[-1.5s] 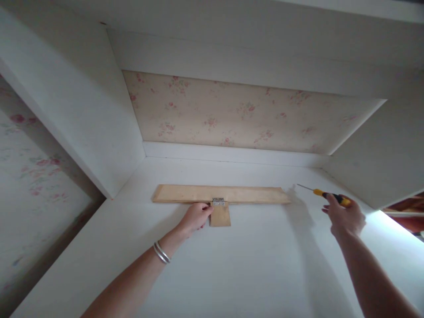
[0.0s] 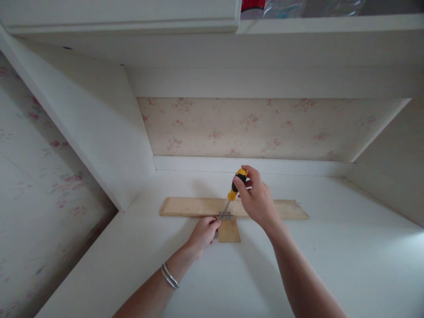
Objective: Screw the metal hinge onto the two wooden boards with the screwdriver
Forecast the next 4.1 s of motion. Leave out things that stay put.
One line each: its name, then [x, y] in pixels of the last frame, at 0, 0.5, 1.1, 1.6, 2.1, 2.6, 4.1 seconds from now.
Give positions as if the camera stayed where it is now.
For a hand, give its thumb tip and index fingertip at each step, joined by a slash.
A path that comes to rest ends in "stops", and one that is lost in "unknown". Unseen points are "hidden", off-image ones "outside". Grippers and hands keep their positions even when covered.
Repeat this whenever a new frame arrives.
right hand: [237, 180]/[241, 168] [237, 180]/[240, 169] [238, 184]/[237, 170] [237, 185]/[236, 171] [231, 192]/[225, 175] [240, 188]/[236, 167] [226, 187]/[231, 176]

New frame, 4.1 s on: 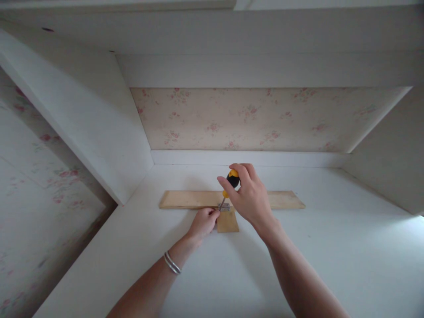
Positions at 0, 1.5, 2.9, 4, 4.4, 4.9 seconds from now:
yellow and black screwdriver: [227, 192] [220, 188] [222, 189] [217, 186] stops
right hand: [224, 179]/[229, 168] [216, 183]/[227, 176] [215, 182]/[226, 176] [214, 182]/[221, 174] [214, 185]/[217, 173] [211, 182]/[222, 173]

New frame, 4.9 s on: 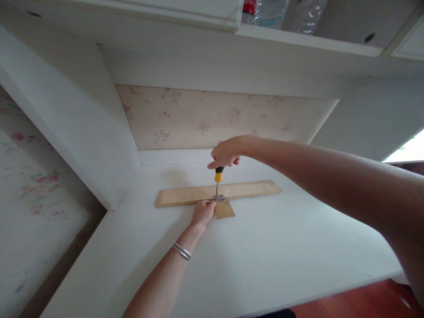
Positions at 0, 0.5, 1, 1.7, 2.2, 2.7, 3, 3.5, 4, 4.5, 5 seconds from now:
right hand: [213, 174]/[220, 166] [218, 174]/[214, 167] [216, 173]/[220, 168] [222, 173]/[219, 167] [214, 173]/[219, 166] [217, 174]/[211, 161] [218, 176]/[212, 165] [215, 175]/[215, 166] [216, 171]/[212, 165] stops

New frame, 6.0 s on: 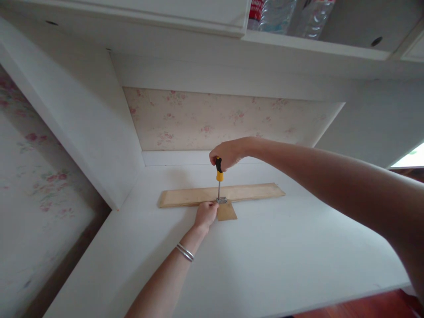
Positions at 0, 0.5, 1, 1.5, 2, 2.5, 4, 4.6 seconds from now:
yellow and black screwdriver: [220, 176] [221, 175] [220, 176] [220, 175] [221, 175] [221, 175] [225, 173] [229, 175]
right hand: [220, 173]/[216, 167] [220, 171]/[218, 168] [217, 172]/[219, 167] [220, 173]/[216, 169] [216, 171]/[221, 167] [218, 173]/[218, 167] [228, 170]/[221, 166] [227, 172]/[226, 166]

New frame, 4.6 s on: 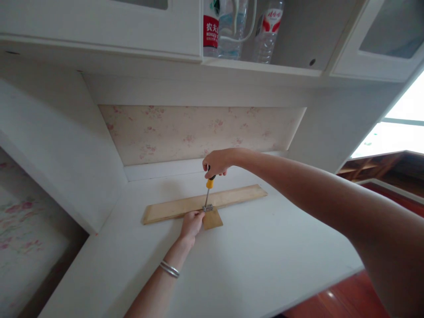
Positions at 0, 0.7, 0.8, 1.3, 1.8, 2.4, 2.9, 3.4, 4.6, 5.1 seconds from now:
yellow and black screwdriver: [210, 183] [210, 181] [210, 181] [208, 181] [208, 181] [206, 181] [207, 180] [226, 177] [208, 197] [202, 196]
right hand: [207, 180]/[207, 174] [201, 172]/[214, 171] [201, 171]/[216, 171] [213, 174]/[205, 168] [201, 170]/[208, 169] [207, 174]/[204, 168] [209, 173]/[202, 169] [236, 177]/[235, 176] [207, 205]/[209, 205] [205, 204]/[206, 201]

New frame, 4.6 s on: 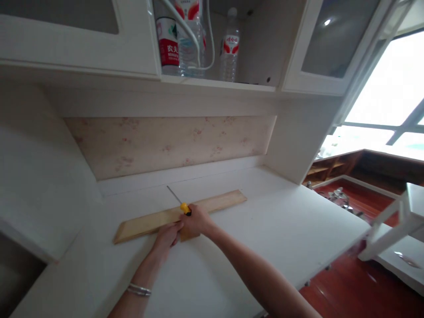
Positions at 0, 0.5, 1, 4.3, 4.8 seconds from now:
yellow and black screwdriver: [184, 208] [178, 207] [172, 210] hidden hidden

